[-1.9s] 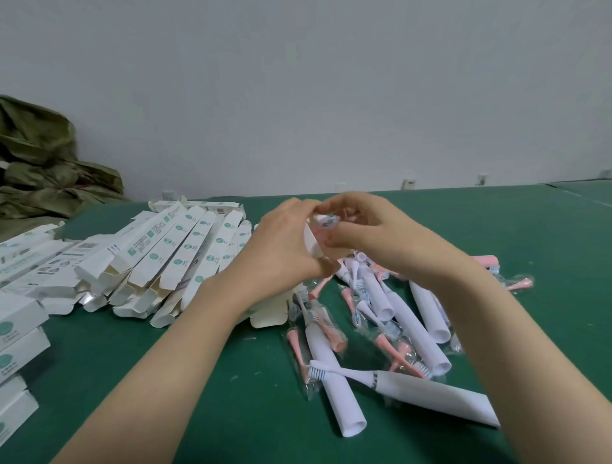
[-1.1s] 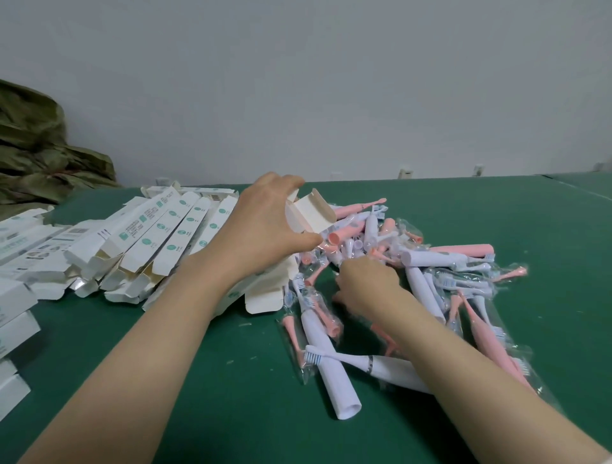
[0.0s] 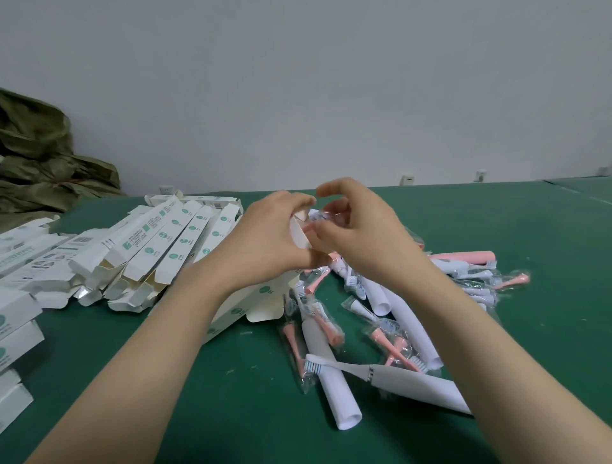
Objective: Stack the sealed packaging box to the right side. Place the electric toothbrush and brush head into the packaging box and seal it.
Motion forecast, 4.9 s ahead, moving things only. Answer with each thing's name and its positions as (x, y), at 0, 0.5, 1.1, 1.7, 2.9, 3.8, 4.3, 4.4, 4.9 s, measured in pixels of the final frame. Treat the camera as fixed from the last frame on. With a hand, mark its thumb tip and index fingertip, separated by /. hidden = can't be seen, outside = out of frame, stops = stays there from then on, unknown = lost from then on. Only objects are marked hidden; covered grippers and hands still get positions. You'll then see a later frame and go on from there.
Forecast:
white toothbrush packaging box: (256, 279) (252, 270) (276, 253) (272, 259) (426, 168) (421, 220) (425, 225) stops
white toothbrush packaging box: (268, 303) (268, 303) (268, 303) (268, 303) (268, 303) (273, 235) (269, 254) (269, 257) (294, 252)
left hand: (333, 258)/(329, 202) (311, 245)/(308, 189) (338, 230)/(310, 191) (312, 259)/(283, 220) (294, 260)/(295, 242) (299, 263)/(299, 256) (290, 279)/(265, 263) (298, 276)/(269, 258) (297, 291)/(270, 257)
right hand: (310, 217)/(308, 192) (297, 222)/(289, 209) (329, 204)/(305, 231) (326, 216)/(300, 206) (432, 199)/(450, 199) (425, 237)/(456, 242) (348, 239)/(344, 240) (334, 244)/(330, 249) (302, 248)/(306, 265)

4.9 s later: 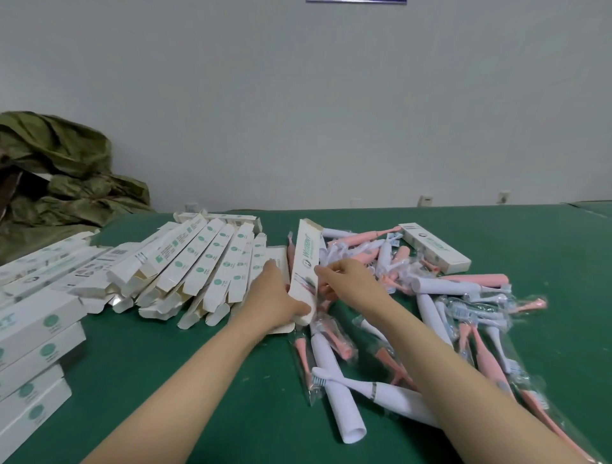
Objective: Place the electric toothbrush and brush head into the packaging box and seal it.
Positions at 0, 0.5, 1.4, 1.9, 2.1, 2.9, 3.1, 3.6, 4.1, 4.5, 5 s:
white toothbrush packaging box: (306, 268) (310, 224) (294, 200) (291, 219) (287, 240) (253, 182) (266, 197) (247, 244) (282, 250) (292, 254) (298, 257)
pink electric toothbrush: (471, 280) (471, 280) (471, 280) (471, 280) (471, 280) (471, 280) (471, 280) (471, 280) (471, 280) (471, 280) (455, 272)
left hand: (310, 306)/(286, 272) (280, 291)/(288, 221) (325, 218)/(299, 161) (326, 225)/(308, 194) (322, 259)/(303, 213) (254, 164)/(223, 127) (229, 173)/(224, 153) (320, 254)/(311, 197) (309, 218)/(307, 232) (323, 259)/(321, 219) (324, 272)/(326, 231)
right hand: (315, 266)/(319, 281) (317, 235)/(308, 236) (328, 188)/(285, 190) (311, 200)/(301, 170) (313, 212)/(297, 185) (339, 210)/(332, 228) (330, 222)/(319, 233) (323, 205)/(308, 212) (318, 220)/(305, 219) (363, 201)/(346, 215) (444, 279)/(445, 279)

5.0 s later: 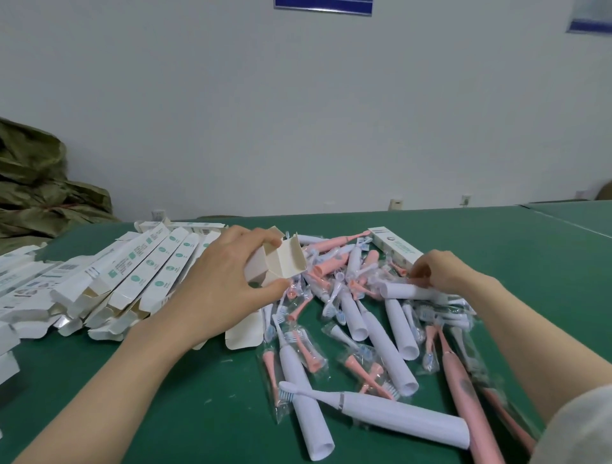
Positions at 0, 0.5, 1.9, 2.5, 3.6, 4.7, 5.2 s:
white toothbrush packaging box: (256, 271) (251, 269) (225, 261) (228, 263) (226, 272) (215, 285) (238, 278)
pink electric toothbrush: (421, 275) (401, 250) (232, 263) (223, 264) hidden hidden hidden
wrapped pink brush head: (307, 353) (307, 353) (307, 353) (286, 262) (245, 256) hidden hidden
wrapped pink brush head: (299, 308) (299, 308) (299, 308) (299, 308) (299, 308) (293, 281) (272, 247)
left hand: (289, 282)/(290, 240) (283, 278)/(284, 239) (264, 259)/(249, 226) (264, 262)/(245, 224) (277, 268)/(265, 225) (260, 268)/(241, 220) (290, 273)/(269, 228)
right hand: (411, 282)/(412, 281) (390, 239)/(393, 246) (277, 216)/(282, 204) (285, 248)/(285, 243) (249, 257)/(246, 253) (288, 284)/(296, 289) (269, 245)/(285, 249)

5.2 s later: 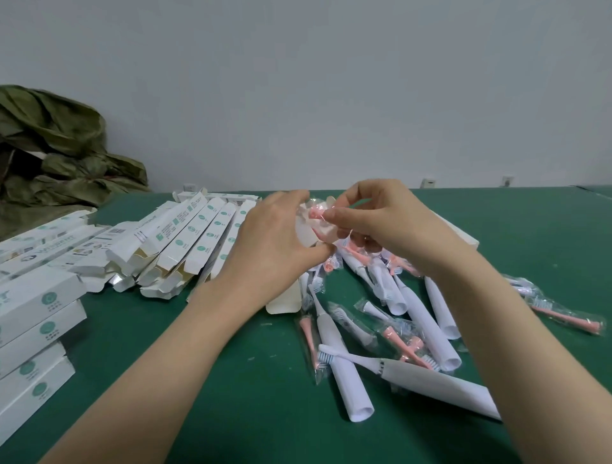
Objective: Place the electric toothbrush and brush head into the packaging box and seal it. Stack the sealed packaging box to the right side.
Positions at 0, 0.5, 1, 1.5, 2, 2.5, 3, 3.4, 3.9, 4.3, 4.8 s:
white toothbrush packaging box: (282, 244) (287, 246) (276, 237) (286, 227) (285, 220) (276, 236) (276, 231) (300, 237) (423, 157) (445, 217) (444, 215)
wrapped pink brush head: (320, 212) (326, 227) (321, 220) (316, 214) hidden hidden hidden hidden hidden hidden hidden
left hand: (335, 241)/(313, 195) (345, 247)/(326, 191) (333, 232)/(311, 179) (341, 230)/(307, 161) (314, 203)/(306, 192) (326, 234)/(298, 203) (318, 228)/(297, 201) (305, 266)/(303, 207) (283, 235)/(279, 213) (281, 266)/(281, 258) (282, 265)/(282, 258)
right hand: (317, 210)/(332, 216) (327, 225)/(312, 217) (305, 211)/(296, 213) (331, 187)/(325, 220) (327, 178)/(294, 200) (332, 206)/(314, 212) (311, 207)/(305, 212) (325, 245)/(318, 187) (427, 181)/(442, 176) (447, 230)/(475, 232) (444, 234)/(479, 233)

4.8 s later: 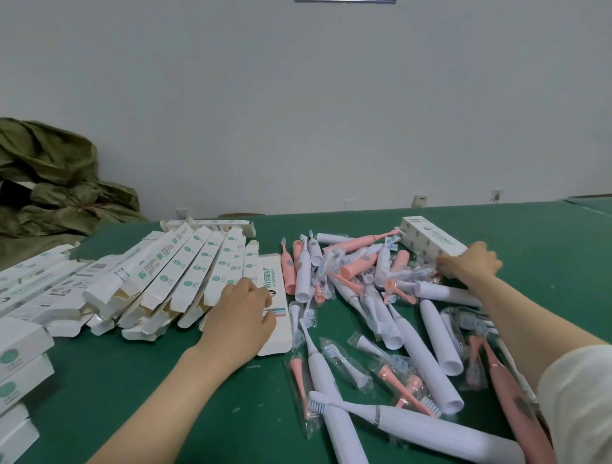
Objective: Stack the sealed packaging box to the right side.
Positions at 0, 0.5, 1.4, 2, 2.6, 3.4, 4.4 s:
white toothbrush packaging box: (274, 301) (272, 296) (263, 292) (290, 225) (275, 222) (271, 240) (277, 211)
left hand: (271, 300)/(271, 291) (286, 305)/(254, 287) (245, 294)/(248, 296) (314, 261)/(264, 205) (292, 230)/(280, 184) (300, 252)/(273, 219) (224, 208)/(172, 192)
right hand: (437, 257)/(472, 255) (438, 235)/(472, 226) (274, 308)/(246, 281) (287, 248)/(294, 232) (293, 190)/(268, 169) (294, 209)/(284, 180) (334, 214)/(331, 221)

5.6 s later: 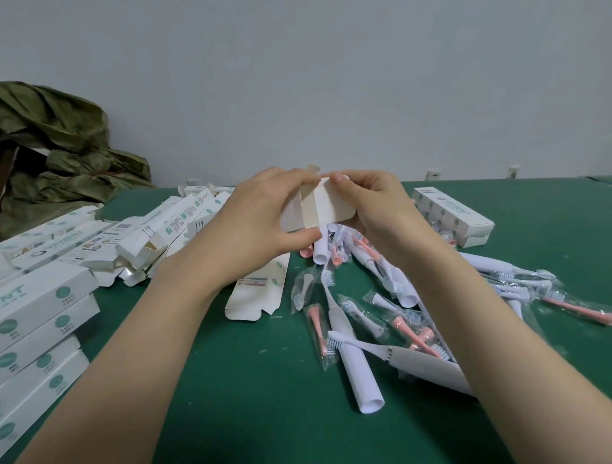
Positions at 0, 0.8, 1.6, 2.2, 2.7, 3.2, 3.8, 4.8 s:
white toothbrush packaging box: (292, 215) (257, 219) (263, 246) (251, 245) (284, 236) (353, 190) (339, 198) (317, 181)
white electric toothbrush: (321, 244) (348, 173) (312, 191) hidden hidden hidden (294, 268) (294, 268)
left hand: (323, 228)/(324, 172) (291, 209)/(286, 181) (319, 209)/(307, 187) (296, 186)/(284, 164) (338, 213)/(322, 182) (435, 123)/(402, 97) (345, 220)/(308, 176) (342, 197)/(319, 143)
right hand: (332, 172)/(311, 187) (363, 161)/(365, 147) (322, 179)/(321, 177) (361, 307)/(362, 301) (342, 215)/(342, 227) (328, 189)/(328, 183) (359, 184)/(337, 192) (324, 167)/(320, 133)

